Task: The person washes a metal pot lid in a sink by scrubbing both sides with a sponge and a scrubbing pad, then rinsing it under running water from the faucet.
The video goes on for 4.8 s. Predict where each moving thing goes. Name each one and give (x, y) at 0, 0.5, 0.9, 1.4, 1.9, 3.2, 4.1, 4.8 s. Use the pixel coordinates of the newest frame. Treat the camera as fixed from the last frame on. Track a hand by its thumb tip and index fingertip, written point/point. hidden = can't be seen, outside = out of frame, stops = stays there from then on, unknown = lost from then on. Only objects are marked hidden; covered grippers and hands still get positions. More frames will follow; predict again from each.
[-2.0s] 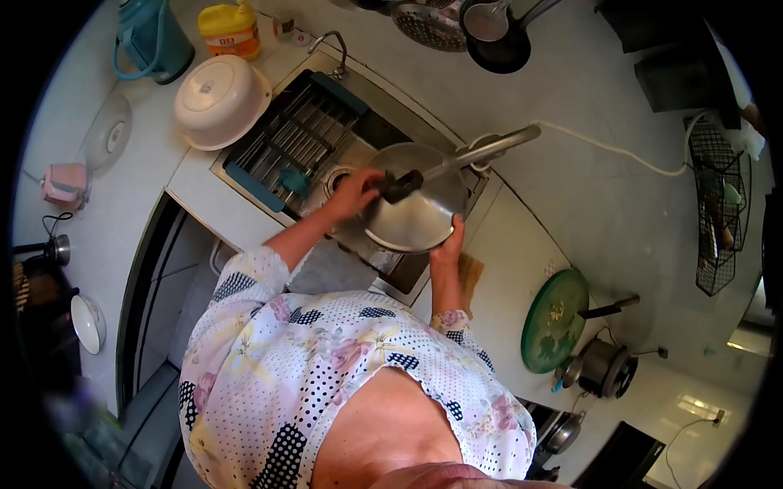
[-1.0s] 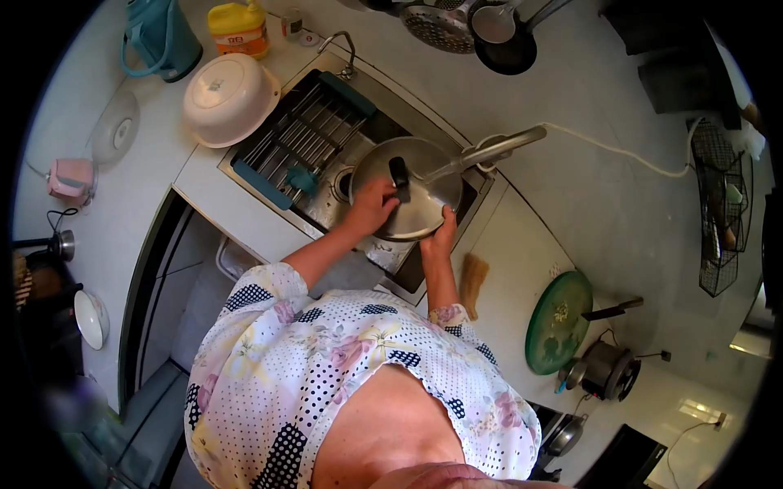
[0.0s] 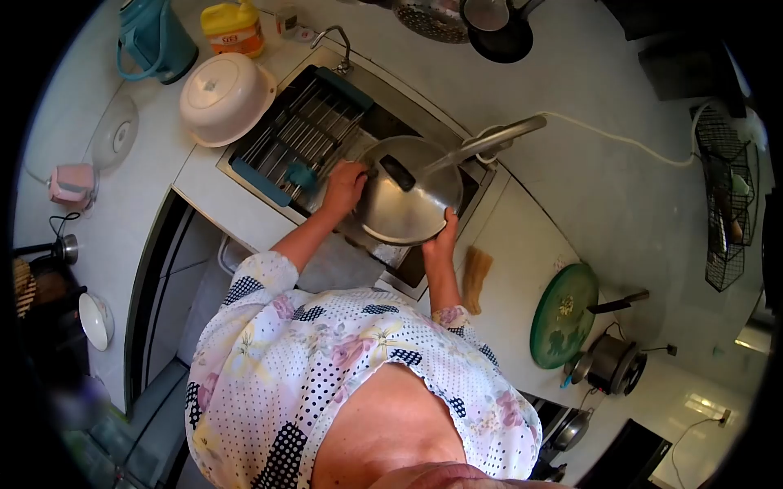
round steel pot lid with black handle: (407, 191) (417, 182) (400, 189) (418, 173) (421, 169) (433, 183) (409, 198) (414, 172)
dark steel wool scrubbing pad: (369, 172) (370, 176) (377, 138) (424, 205) (389, 192) (408, 166) (391, 140) (360, 159)
left hand: (366, 181)/(366, 171) (366, 186)/(363, 176) (372, 140)/(372, 132) (413, 217)/(417, 213) (382, 204)/(384, 195) (405, 185)/(408, 173) (389, 143)/(391, 133) (360, 159)/(361, 156)
right hand: (449, 208)/(439, 198) (458, 205)/(447, 193) (449, 206)/(440, 198) (460, 196)/(450, 186) (457, 189)/(450, 182) (442, 193)/(440, 195) (431, 208)/(429, 212) (430, 192)/(430, 193)

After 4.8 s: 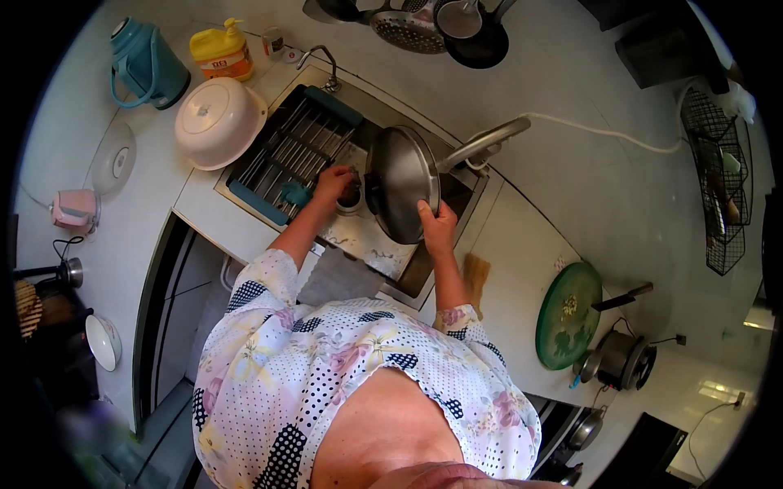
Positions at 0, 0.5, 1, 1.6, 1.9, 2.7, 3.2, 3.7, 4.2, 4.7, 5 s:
round steel pot lid with black handle: (404, 183) (421, 194) (422, 195) (403, 183) (393, 201) (398, 200) (390, 204) (379, 208) (373, 202) (404, 194) (398, 197)
dark steel wool scrubbing pad: (352, 175) (346, 191) (375, 200) (334, 204) hidden hidden (383, 195) (369, 170) (416, 224) (371, 219) (398, 227)
left hand: (352, 174)/(353, 172) (343, 190)/(341, 186) (377, 206)/(374, 194) (329, 189)/(335, 188) (357, 198)/(358, 193) (335, 188)/(336, 173) (376, 204)/(382, 196) (368, 179)/(369, 167) (412, 221)/(425, 217) (365, 224)/(363, 217) (385, 220)/(384, 201)
right hand: (420, 202)/(421, 203) (446, 205)/(446, 201) (455, 205)/(454, 202) (401, 214)/(407, 213) (375, 243)/(375, 229) (416, 240)/(420, 226) (410, 246)/(414, 227) (400, 249)/(402, 230) (400, 244)/(402, 226) (414, 238)/(421, 223) (414, 240)/(420, 225)

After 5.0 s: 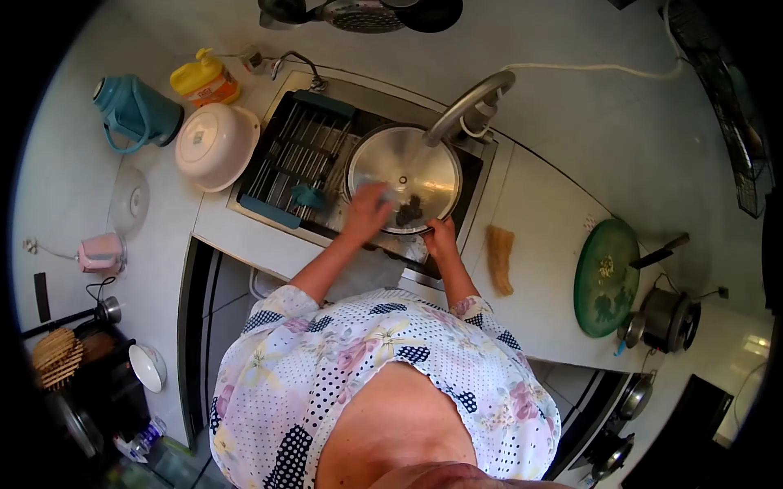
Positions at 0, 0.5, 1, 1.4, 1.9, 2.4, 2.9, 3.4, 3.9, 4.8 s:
round steel pot lid with black handle: (404, 180) (387, 195) (393, 186) (405, 194) (398, 186) (385, 176) (382, 172) (381, 164) (375, 160) (385, 167)
dark steel wool scrubbing pad: (409, 210) (388, 210) (411, 194) (373, 190) (350, 209) (397, 211) (421, 175) (376, 188) (413, 176) (401, 182)
left hand: (390, 205)/(385, 186) (339, 200)/(342, 192) (360, 220)/(362, 204) (370, 228)/(374, 209) (368, 227)/(372, 208) (359, 221)/(361, 205) (359, 227)/(360, 206) (356, 221)/(355, 196) (351, 215)/(348, 189) (363, 220)/(361, 193)
right hand: (427, 220)/(431, 205) (433, 214)/(431, 203) (407, 208)/(409, 191) (370, 203)/(371, 185) (356, 216)/(351, 203) (406, 227)/(404, 216) (423, 182)/(423, 169) (373, 197)/(375, 179) (407, 181)/(415, 169) (399, 190)/(406, 178)

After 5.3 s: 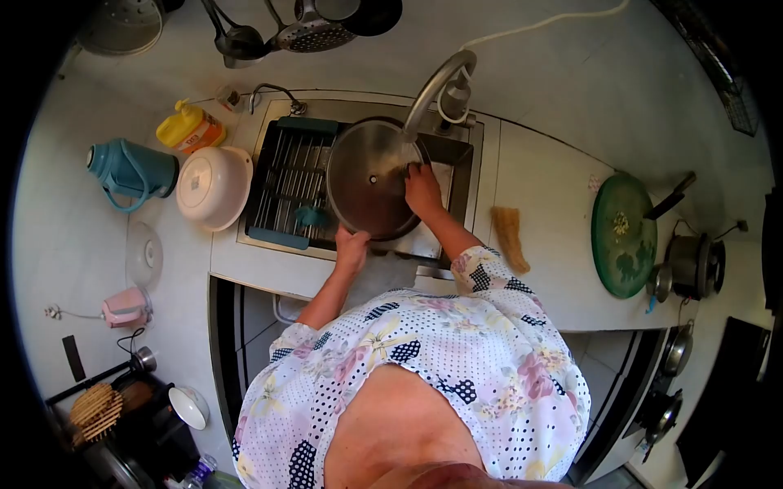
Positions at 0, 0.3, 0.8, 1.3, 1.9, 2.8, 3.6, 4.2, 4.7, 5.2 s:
round steel pot lid with black handle: (377, 178) (378, 180) (376, 183) (387, 184) (398, 193) (394, 192) (411, 194) (399, 183) (390, 180) (393, 165)
dark steel wool scrubbing pad: (410, 171) (414, 171) (404, 191) (390, 179) (355, 185) (411, 144) (372, 160) (365, 149) (363, 213) (398, 215)
left hand: (367, 233)/(360, 213) (367, 235)/(361, 214) (364, 237)/(356, 214) (372, 237)/(367, 212) (375, 241)/(375, 216) (376, 243)/(373, 220) (389, 240)/(390, 220) (386, 232)/(383, 211) (387, 234)/(384, 213) (365, 209)/(365, 196)
right hand: (406, 183)/(410, 173) (411, 183)/(416, 173) (403, 197)/(408, 188) (393, 181)/(395, 168) (358, 199)/(353, 185) (405, 137)/(409, 125) (371, 164)/(372, 149) (360, 154)/(367, 152) (355, 220)/(359, 206) (400, 222)/(398, 209)

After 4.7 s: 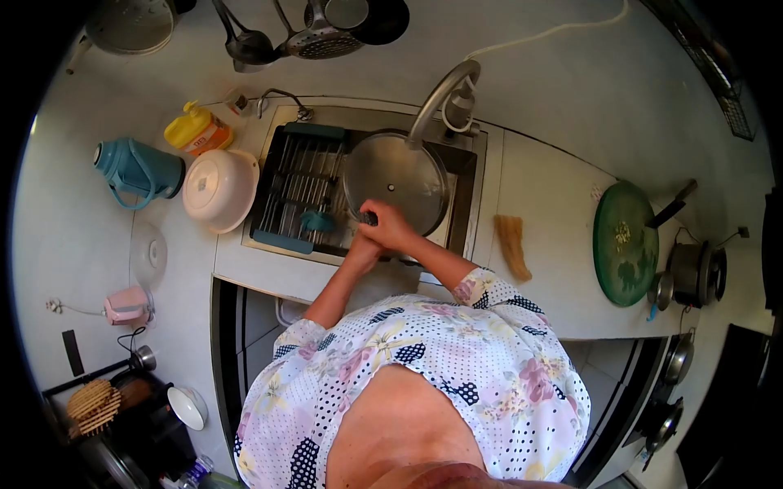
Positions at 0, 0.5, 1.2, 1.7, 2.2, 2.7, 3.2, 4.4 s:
round steel pot lid with black handle: (395, 186) (398, 172) (391, 179) (388, 165) (389, 172) (384, 165) (346, 172) (243, 253)
dark steel wool scrubbing pad: (368, 218) (402, 221) (376, 202) (423, 176) (392, 213) (381, 216) (436, 175) (313, 186)
left hand: (391, 240)/(388, 219) (370, 214)/(370, 201) (370, 221)/(373, 210) (367, 210)/(367, 196) (355, 209)/(357, 198) (342, 201)/(358, 194) (326, 204)/(323, 200) (245, 302)/(247, 292)
right hand: (360, 225)/(364, 211) (404, 228)/(402, 215) (389, 217)/(382, 203) (426, 184)/(424, 171) (395, 225)/(389, 217) (389, 224)/(380, 218) (435, 181)/(435, 170) (314, 190)/(310, 184)

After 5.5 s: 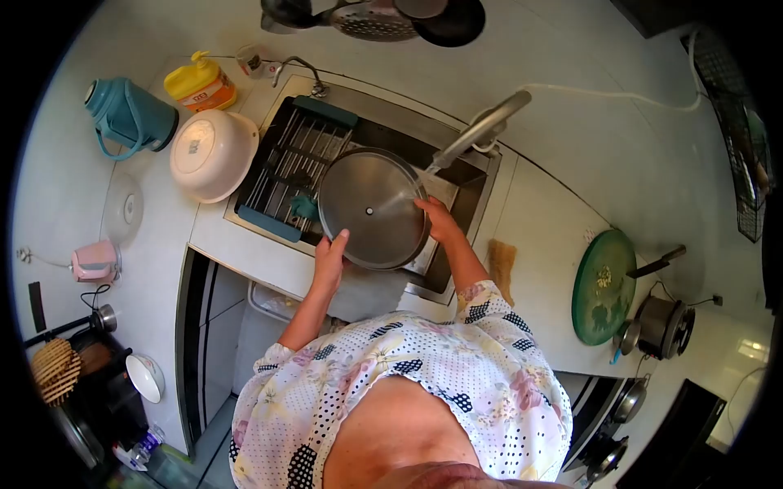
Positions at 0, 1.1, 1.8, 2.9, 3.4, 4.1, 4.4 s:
round steel pot lid with black handle: (373, 209) (404, 206) (419, 196) (406, 202) (403, 199) (416, 196) (410, 199)
left hand: (343, 231)/(346, 227) (358, 220)/(357, 215) (369, 223)/(368, 210) (378, 214)/(362, 215) (374, 209)/(355, 210) (379, 211)/(363, 206) (379, 225)/(371, 216)
right hand: (419, 198)/(415, 195) (450, 221)/(449, 208) (461, 218)/(463, 203) (451, 228)/(455, 207) (446, 226)/(451, 205) (457, 222)/(461, 207) (451, 209)/(455, 194)

